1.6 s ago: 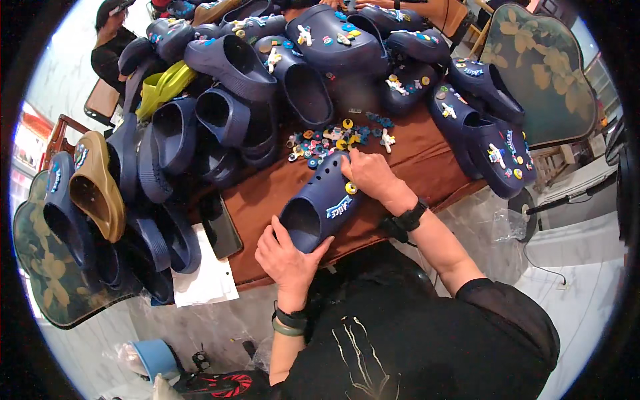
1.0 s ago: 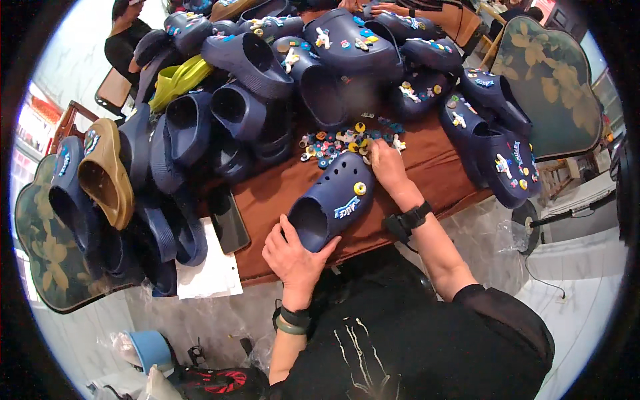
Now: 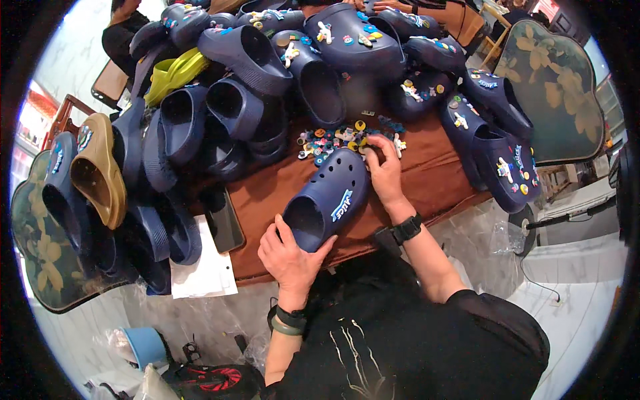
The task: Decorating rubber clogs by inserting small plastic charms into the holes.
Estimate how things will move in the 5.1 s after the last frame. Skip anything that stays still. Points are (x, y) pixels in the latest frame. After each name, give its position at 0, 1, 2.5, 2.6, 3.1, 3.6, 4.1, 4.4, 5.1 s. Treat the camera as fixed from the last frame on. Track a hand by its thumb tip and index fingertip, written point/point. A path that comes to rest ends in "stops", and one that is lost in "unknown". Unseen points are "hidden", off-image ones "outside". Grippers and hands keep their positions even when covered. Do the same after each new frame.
navy rubber clog: (325, 200) (324, 201) (331, 209) (329, 209) (320, 210) stops
round yellow charm: (364, 150) (393, 150) stops
blue and white lettered banner charm: (342, 205) (340, 216) (418, 179) (421, 172) (336, 210) (337, 219) stops
left hand: (329, 237)/(279, 215) (326, 240)/(277, 218) (318, 247)/(281, 216) (317, 246)/(289, 221) (326, 234)/(319, 234) (328, 235)/(319, 238) (328, 229)/(317, 238) (335, 219)/(327, 224) (341, 231)/(332, 223)
right hand: (368, 148)/(368, 140) (343, 224)/(345, 213) (413, 180)/(420, 171) (416, 178)/(423, 170) (351, 218)/(352, 213) (356, 220)/(348, 218) (364, 227)/(345, 222) (361, 224)/(344, 223) (358, 240)/(345, 226)

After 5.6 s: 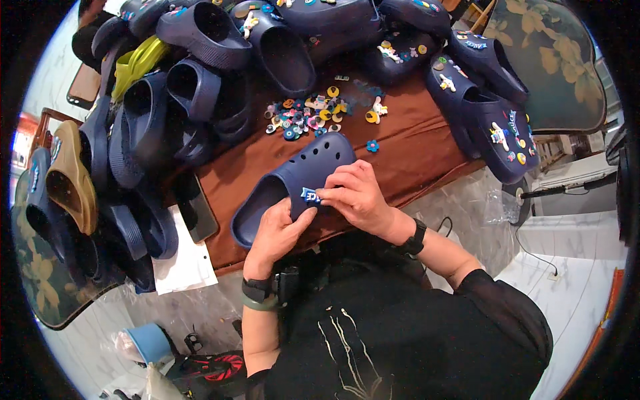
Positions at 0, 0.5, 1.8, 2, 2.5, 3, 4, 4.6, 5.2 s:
blue flower charm: (373, 146) (373, 146) (373, 146) (373, 146) (373, 146) (365, 140) (330, 169) stops
left hand: (313, 210)/(307, 202) (312, 208)/(310, 194) (314, 203)/(303, 202) (312, 201)/(301, 199) (309, 201)/(303, 195) (310, 202)/(298, 206) (315, 205)/(300, 215) (316, 202)/(301, 211) (313, 200)/(297, 211)
right hand: (326, 203)/(319, 193) (336, 210)/(324, 202) (329, 204)/(318, 192) (329, 213)/(319, 196) (318, 224)/(315, 202) (364, 149)/(366, 137) (344, 186)/(336, 170) (339, 173)/(341, 168) (331, 170)/(331, 159)

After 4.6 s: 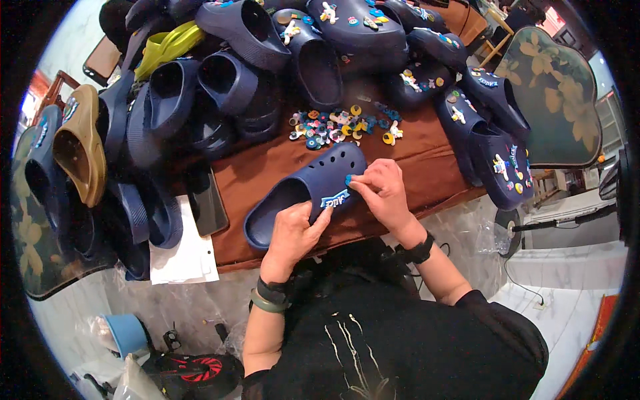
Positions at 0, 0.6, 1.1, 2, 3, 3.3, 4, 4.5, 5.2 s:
navy rubber clog: (306, 194) (305, 193) (305, 194) (321, 202) (317, 210) stops
round yellow charm: (388, 138) (388, 138) (388, 138) (388, 138) (337, 174) (345, 181) (343, 175) (338, 175) (331, 181)
blue flower charm: (349, 180) (347, 177) (347, 181) (368, 208) stops
left hand: (328, 211)/(312, 218) (326, 209)/(308, 218) (325, 210)/(310, 218) (329, 227)/(315, 230) (333, 232)/(307, 235) (334, 230)/(309, 234) (335, 227)/(313, 232) (337, 226)/(320, 230) (337, 231)/(313, 233)
right hand: (353, 186)/(356, 182) (346, 183)/(347, 173) (349, 189)/(349, 176) (399, 158)/(398, 152) (335, 170)/(331, 170) (342, 177)/(339, 178) (350, 178)/(344, 173) (344, 181)/(342, 171) (346, 199)/(338, 180)

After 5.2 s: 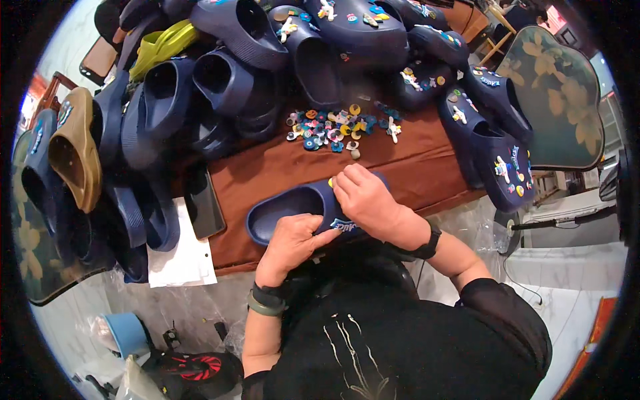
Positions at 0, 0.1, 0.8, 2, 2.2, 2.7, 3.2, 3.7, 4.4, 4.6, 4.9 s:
blue flower charm: hidden hidden hidden (354, 180) (358, 180) (348, 179) (355, 181) (364, 171) (359, 181) stops
left hand: (337, 233)/(313, 235) (337, 233)/(312, 235) (334, 228)/(308, 233) (332, 229)/(311, 232) (333, 227)/(311, 231) (334, 228)/(313, 231) (335, 224)/(311, 229) (340, 225)/(324, 226) stops
right hand: (347, 201)/(339, 181) (348, 203)/(340, 185) (370, 137)/(368, 124) (366, 196)/(359, 183) (366, 181)/(364, 175) (353, 188)/(357, 180) (361, 184)/(364, 180) (369, 172)/(367, 169) (375, 206)/(363, 183) (370, 204)/(367, 184) (370, 184)/(369, 178)

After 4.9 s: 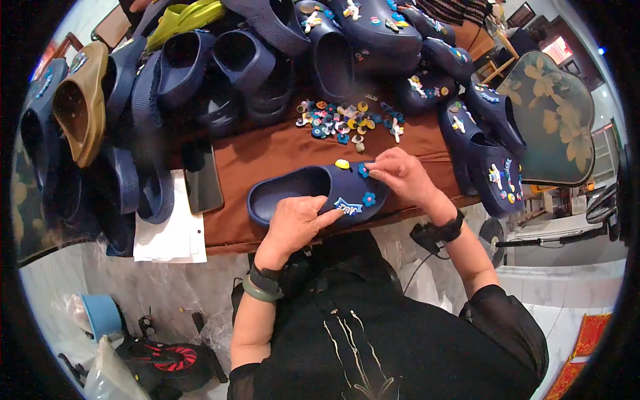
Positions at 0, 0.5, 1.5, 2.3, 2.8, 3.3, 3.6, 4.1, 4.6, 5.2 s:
small grey-white charm: (360, 148) (360, 148) (360, 148) (383, 159) (375, 188) stops
yellow moon charm: hidden hidden (370, 125) (370, 125) (370, 125) (370, 125) (370, 125) (379, 129) (380, 139) (378, 163)
right hand: (371, 177)/(370, 172) (368, 174)/(366, 165) (368, 179)/(364, 167) (380, 161)/(380, 156) (376, 197)/(378, 184) (371, 197)/(372, 172) (370, 193)/(378, 175) (379, 133)/(378, 128) (383, 148)/(383, 141) (381, 169)/(379, 162)

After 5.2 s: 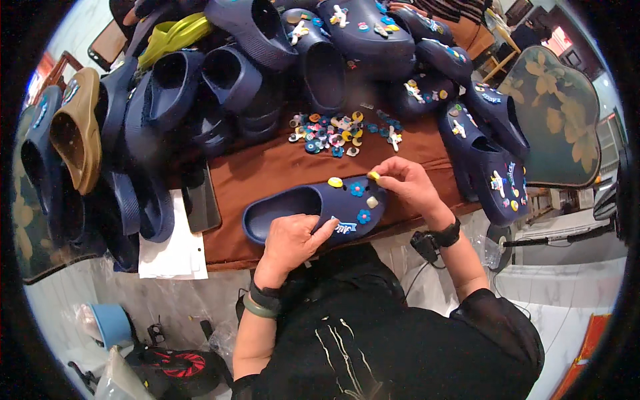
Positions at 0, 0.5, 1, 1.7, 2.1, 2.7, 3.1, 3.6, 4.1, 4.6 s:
navy rubber clog: (314, 212) (313, 211) (313, 212) (315, 210) (314, 210) (316, 211) (312, 209) (310, 212) (327, 185) (313, 172)
yellow moon charm: (373, 176) (371, 185) (370, 187) (368, 186) (369, 184) (367, 190) (364, 184) (359, 192) (341, 149) hidden
left hand: (333, 224)/(310, 235) (336, 225)/(311, 236) (337, 225)/(311, 237) (335, 224)/(312, 235) (332, 224)/(310, 235) (335, 226)/(311, 237) (332, 223)/(311, 234) (328, 227)/(312, 232) (291, 201)/(295, 201) (267, 216)/(262, 199)
right hand: (378, 181)/(375, 173) (374, 191)/(375, 180) (375, 195)/(377, 186) (369, 192)/(374, 185) (374, 189)/(369, 179) (372, 193)/(367, 187) (366, 189)/(361, 180) (366, 189)/(360, 184) (356, 208)/(360, 197) (318, 236)/(338, 199)

